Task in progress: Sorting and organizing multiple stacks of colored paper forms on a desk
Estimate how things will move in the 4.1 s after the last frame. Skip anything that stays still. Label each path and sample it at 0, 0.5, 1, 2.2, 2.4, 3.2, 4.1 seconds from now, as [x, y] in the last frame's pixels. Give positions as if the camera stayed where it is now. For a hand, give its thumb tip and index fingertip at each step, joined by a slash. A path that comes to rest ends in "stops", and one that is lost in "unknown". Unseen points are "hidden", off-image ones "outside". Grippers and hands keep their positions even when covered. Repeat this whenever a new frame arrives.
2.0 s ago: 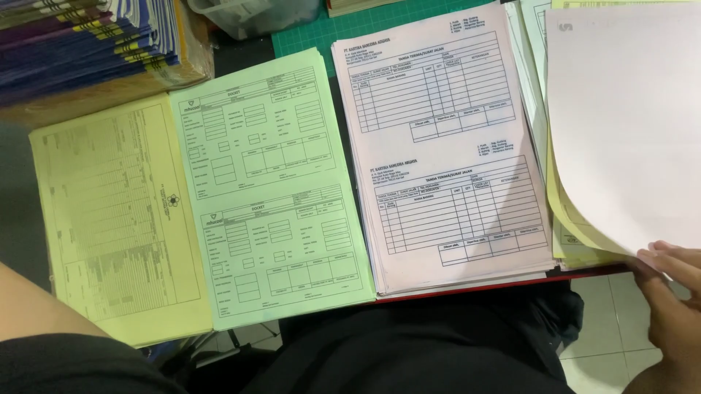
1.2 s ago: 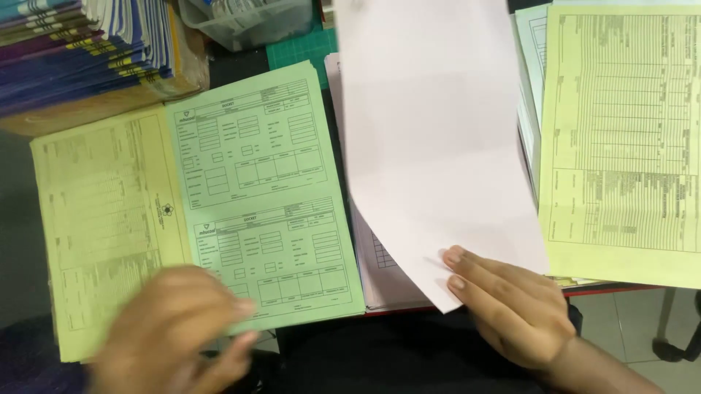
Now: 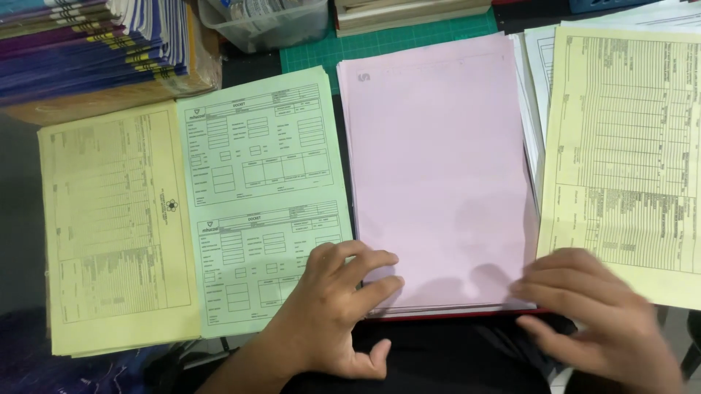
yellow form with flower logo: [630, 164] [630, 164] [580, 168] [357, 207] [360, 212] [343, 216] [256, 263]
left hand: [387, 339]/[397, 286] [401, 317]/[404, 293] [385, 335]/[374, 254] [332, 347]/[324, 305] [333, 353]/[331, 313] [271, 333]/[306, 279] [224, 288]/[230, 289]
right hand: [519, 320]/[512, 289] [625, 312]/[615, 287] [527, 336]/[520, 317] [376, 350]/[356, 333] [399, 335]/[386, 322] [427, 325]/[405, 312] [356, 378]/[343, 375]

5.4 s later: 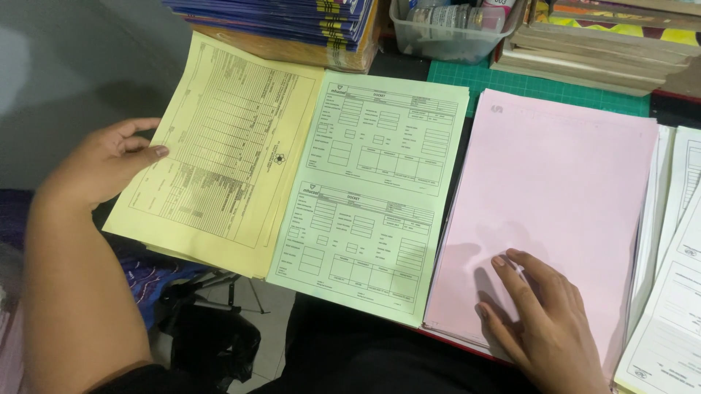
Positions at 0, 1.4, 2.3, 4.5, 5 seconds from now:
yellow form with flower logo: [219, 159] [262, 161] stops
white four-panel form: [674, 301] [674, 301] outside hidden outside
left hand: [165, 151]/[167, 127] [440, 311]/[411, 300] [445, 311]/[432, 297] [452, 315]/[442, 298] [454, 321]/[447, 304]
right hand: [484, 314]/[498, 259] outside/[687, 381] outside unknown

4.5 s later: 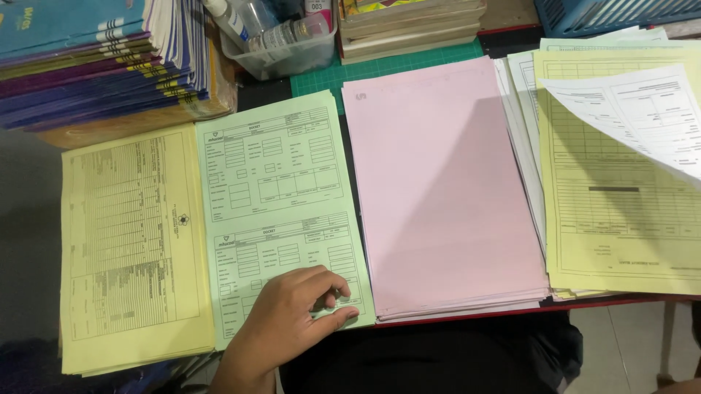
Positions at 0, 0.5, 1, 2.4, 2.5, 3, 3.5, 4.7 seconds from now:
white four-panel form: hidden [593, 158] [589, 165] [401, 203] [393, 201] [414, 224] [391, 198] [401, 205]
yellow grid form with dark bar: [619, 186] [619, 186] [619, 186] [619, 186] [619, 186] [619, 186] [619, 186] [630, 149]
left hand: [356, 311]/[343, 300] [360, 316]/[351, 303] [361, 317]/[351, 301] [365, 294]/[372, 277] [366, 298]/[375, 277] [320, 279]/[308, 252] [282, 266]/[281, 256] [285, 259]/[288, 249]

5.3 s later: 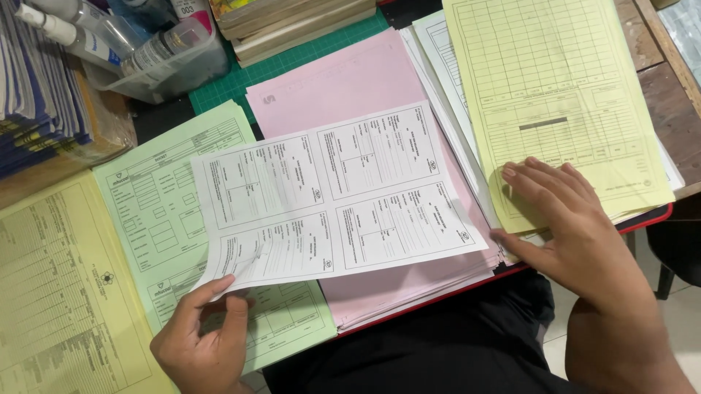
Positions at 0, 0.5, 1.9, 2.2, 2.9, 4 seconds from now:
white four-panel form: [329, 205] [330, 201] [332, 200] [331, 197] [312, 215] [297, 256]
yellow grid form with dark bar: [545, 106] [549, 107] [531, 112] [534, 109] [533, 129] [533, 129]
left hand: [228, 290]/[225, 280] [230, 289]/[229, 278] [237, 290]/[232, 277] [242, 295]/[231, 280] [250, 337]/[214, 301] [233, 374]/[241, 368]
right hand: [499, 240]/[504, 176] [519, 210]/[515, 163] [567, 186]/[607, 142] [561, 196]/[552, 179] [415, 293]/[412, 254] [443, 247]/[452, 203]

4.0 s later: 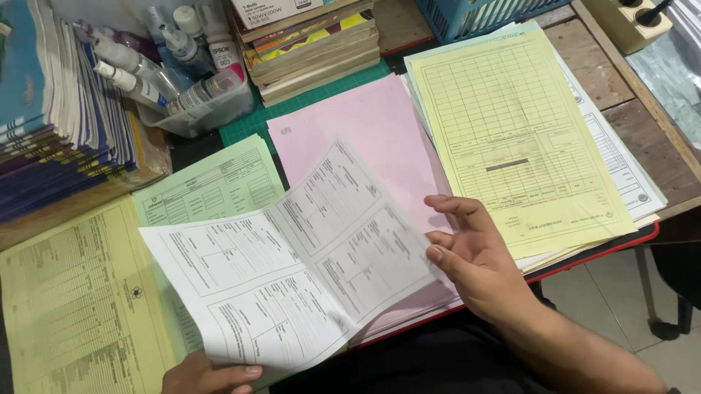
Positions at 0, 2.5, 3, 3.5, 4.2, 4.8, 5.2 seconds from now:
white four-panel form: [305, 263] hidden hidden hidden hidden [646, 58] [646, 58]
left hand: [242, 378]/[251, 371] [291, 335]/[290, 315] [287, 332]/[286, 313] [290, 332]/[289, 314] [289, 333]/[289, 315] [287, 336]/[286, 317] [289, 326]/[288, 312]

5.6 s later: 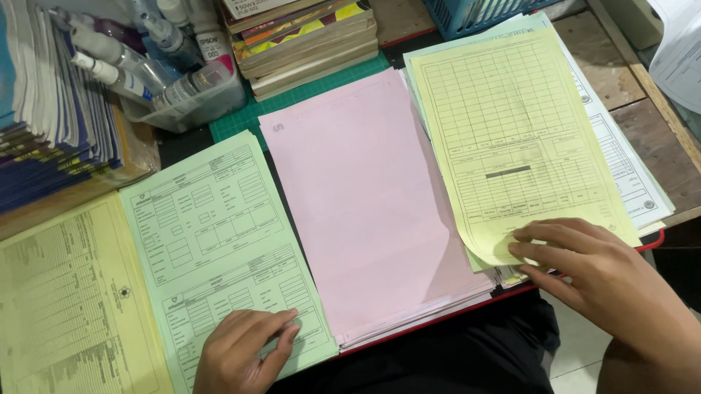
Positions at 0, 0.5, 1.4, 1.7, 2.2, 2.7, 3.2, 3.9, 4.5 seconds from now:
yellow grid form with dark bar: [512, 155] [514, 145] [304, 356] [304, 353] [41, 359] [35, 360] [40, 348] [69, 323] [69, 323]
left hand: [295, 330]/[295, 316] [301, 334]/[299, 319] [124, 392]/[44, 375] outside outside outside outside outside outside/[148, 381]
right hand: [530, 276]/[513, 249] [559, 224]/[552, 214] outside [405, 305]/[388, 296] [291, 384]/[260, 367] outside/[238, 367] [265, 393]/[245, 366] [274, 389]/[252, 369] [458, 338]/[457, 305]

